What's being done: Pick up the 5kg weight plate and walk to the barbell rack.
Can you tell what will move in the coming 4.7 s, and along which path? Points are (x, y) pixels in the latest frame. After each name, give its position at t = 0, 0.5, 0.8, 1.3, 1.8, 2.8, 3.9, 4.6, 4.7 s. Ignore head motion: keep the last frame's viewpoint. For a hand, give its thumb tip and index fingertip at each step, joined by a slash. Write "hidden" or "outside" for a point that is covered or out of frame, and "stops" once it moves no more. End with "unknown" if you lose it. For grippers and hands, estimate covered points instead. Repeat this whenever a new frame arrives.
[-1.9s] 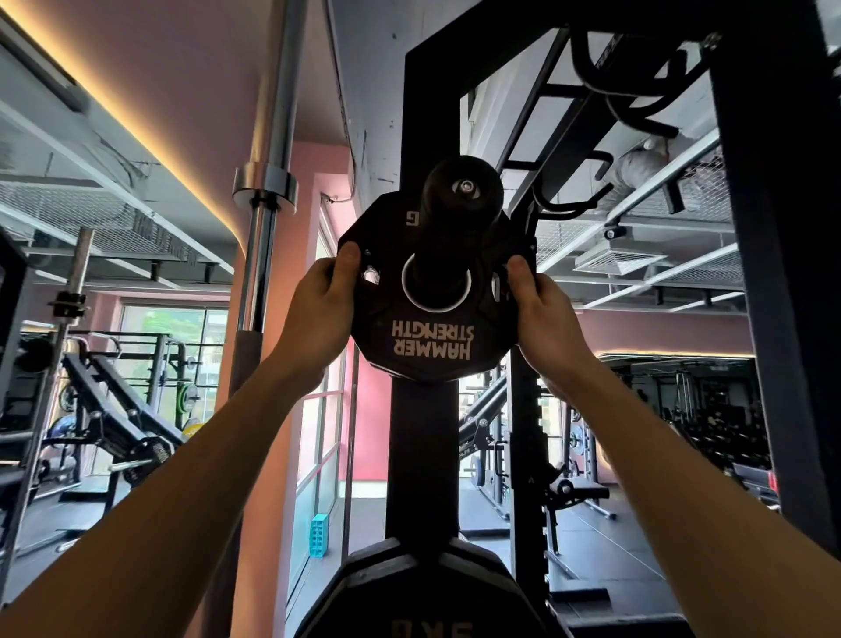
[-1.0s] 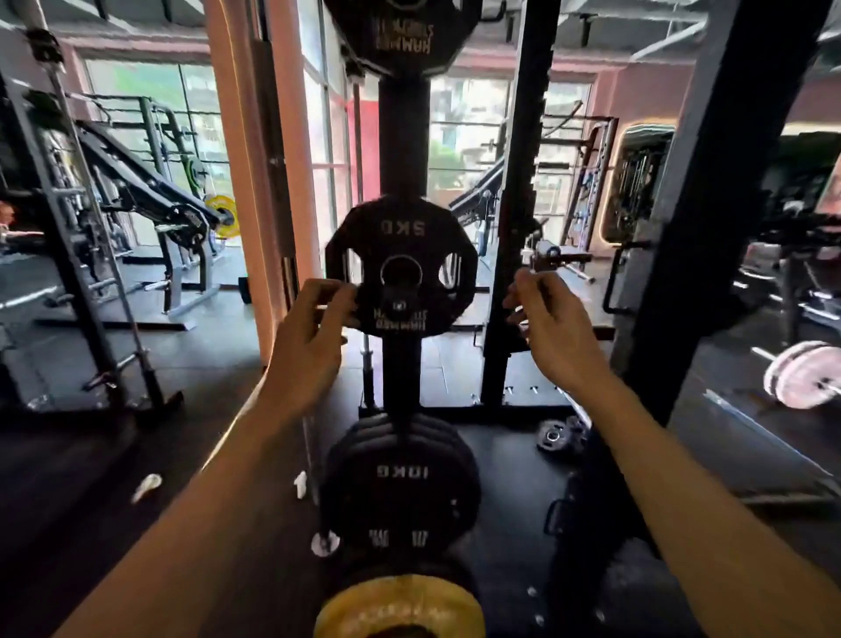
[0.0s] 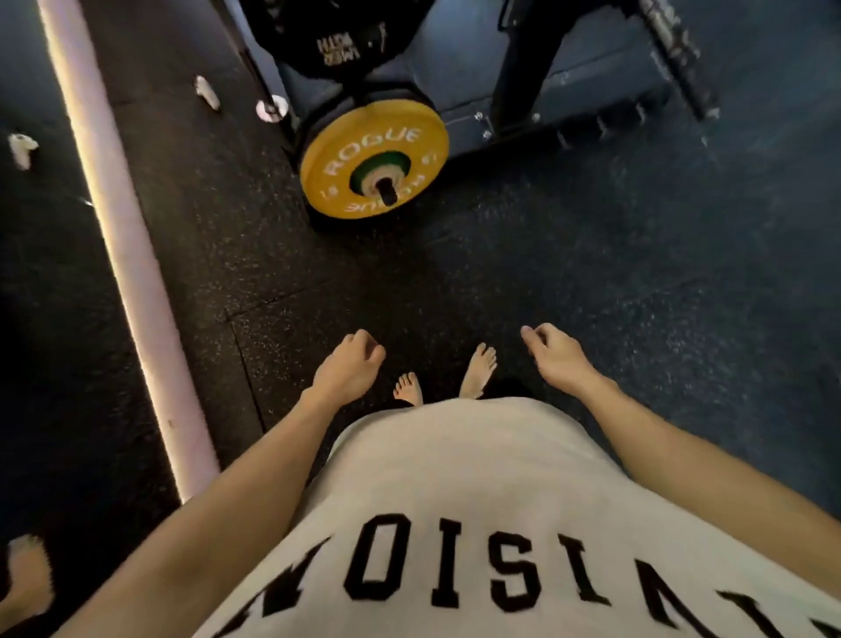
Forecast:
left hand: (381, 347)/(374, 351) (456, 365)/(442, 361) (582, 369)/(569, 367) (735, 347)/(714, 344) outside outside outside outside outside
right hand: (525, 331)/(529, 353) (623, 441)/(617, 456) (700, 524)/(684, 533) (820, 518)/(807, 523) outside outside outside outside outside

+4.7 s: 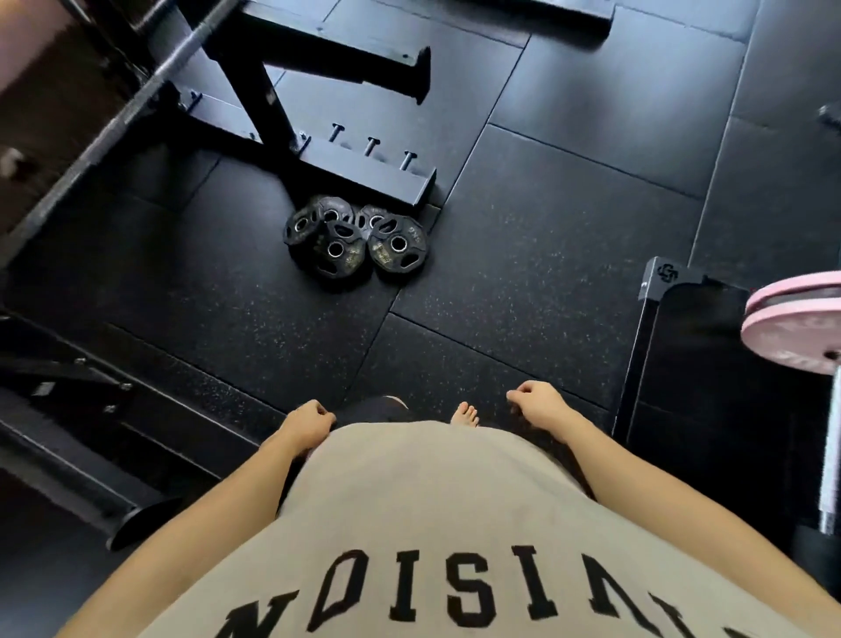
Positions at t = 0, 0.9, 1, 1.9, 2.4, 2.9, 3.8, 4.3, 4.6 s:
black 5kg weight plate: (398, 245) (398, 245) (398, 245) (398, 246) (406, 240) (407, 180) (303, 14) (271, 54) (257, 263)
left hand: (332, 414)/(325, 420) (336, 204)/(330, 211) (347, 205)/(341, 211) (384, 229)/(381, 224) (383, 228)/(383, 223) (376, 175)/(374, 167) (202, 14)/(231, 40) (189, 131)/(233, 133) (223, 407)/(286, 395)
right hand: (508, 391)/(509, 401) (429, 221)/(430, 227) (418, 220)/(425, 226) (411, 264)/(422, 269) (427, 248)/(440, 258) (434, 180)/(440, 189) outside outside (150, 142)/(204, 181)

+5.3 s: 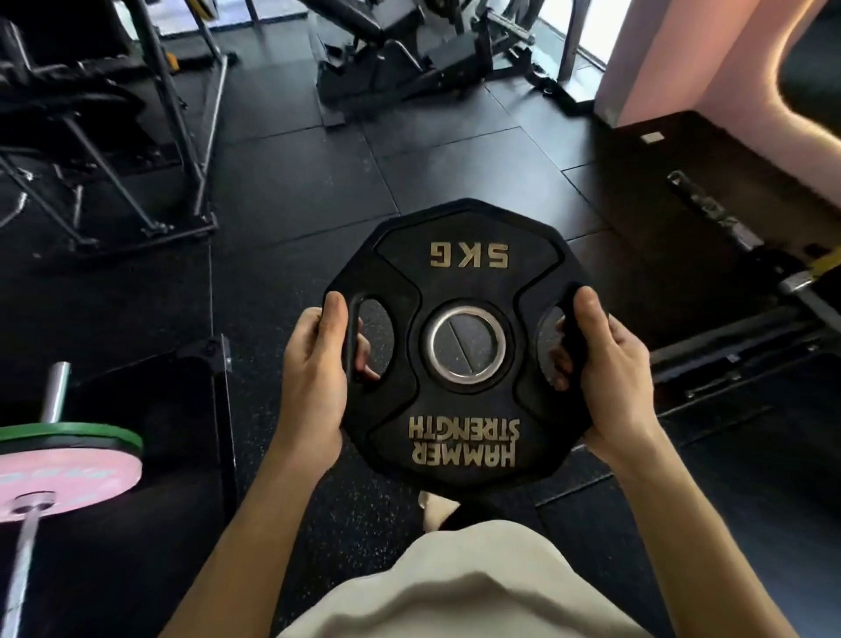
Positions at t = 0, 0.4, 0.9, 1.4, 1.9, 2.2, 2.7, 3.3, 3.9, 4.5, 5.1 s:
black 5kg weight plate: (465, 345) (437, 155) (458, 23) outside outside outside outside outside outside outside outside
left hand: (335, 284)/(359, 316) (349, 100)/(365, 132) outside/(410, 9) outside outside outside outside outside outside outside outside
right hand: (576, 280)/(556, 320) (514, 100)/(505, 135) outside/(506, 24) outside outside outside outside outside outside outside outside

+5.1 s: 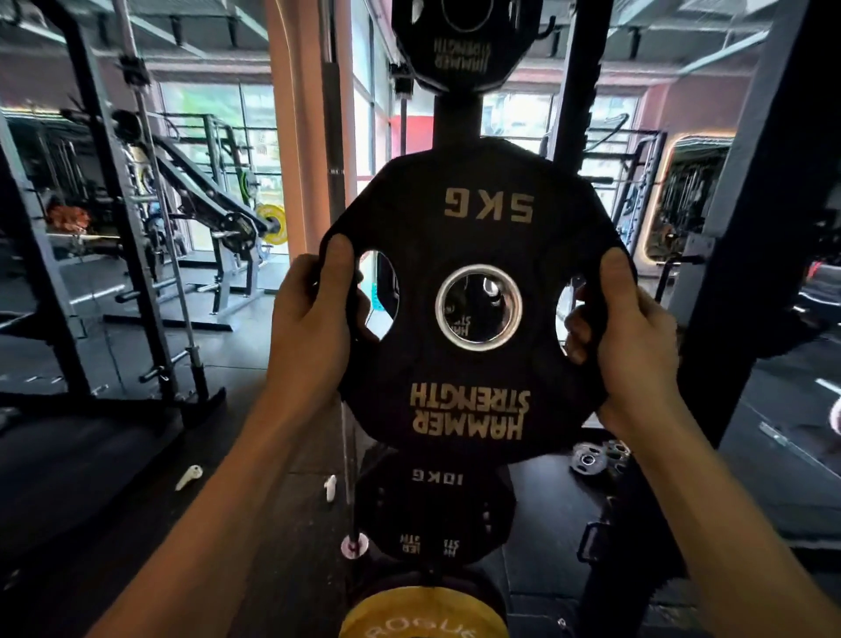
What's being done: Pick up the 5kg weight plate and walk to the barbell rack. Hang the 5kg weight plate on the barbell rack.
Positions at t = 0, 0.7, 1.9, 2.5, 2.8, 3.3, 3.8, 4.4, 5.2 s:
black 5kg weight plate: (478, 306) (449, 304) (448, 280) (446, 292) hidden hidden hidden hidden hidden
left hand: (341, 236)/(357, 282) (368, 248)/(383, 280) (387, 260)/(386, 256) (372, 578)/(361, 587) outside outside outside unknown
right hand: (610, 250)/(584, 301) (534, 264)/(517, 305) (506, 273)/(503, 289) (492, 560)/(499, 576) outside outside unknown

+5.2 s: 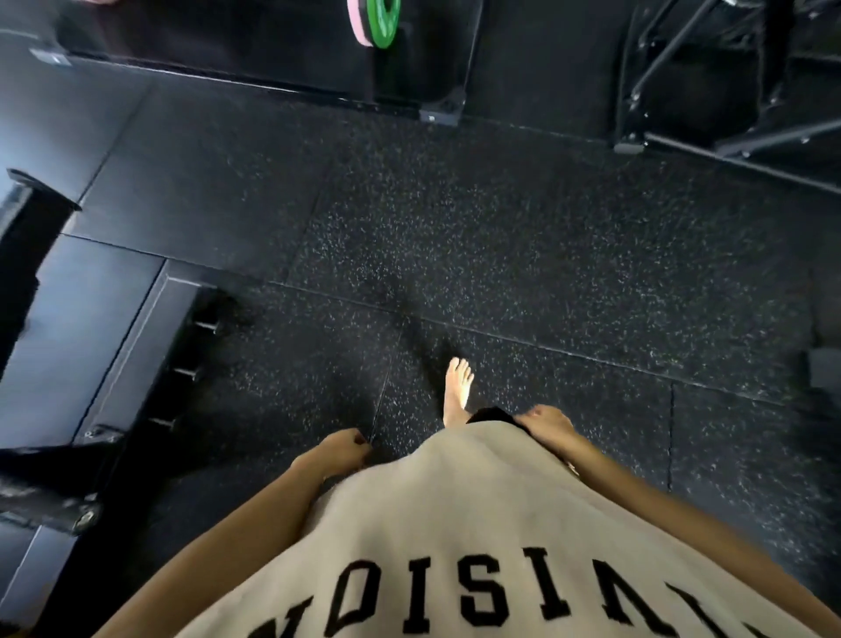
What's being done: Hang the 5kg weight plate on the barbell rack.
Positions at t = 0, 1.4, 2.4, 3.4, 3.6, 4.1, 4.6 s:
left hand: (369, 448)/(365, 449) (144, 123)/(152, 140) outside outside outside outside outside
right hand: (515, 421)/(524, 438) (206, 33)/(208, 28) outside outside outside outside outside

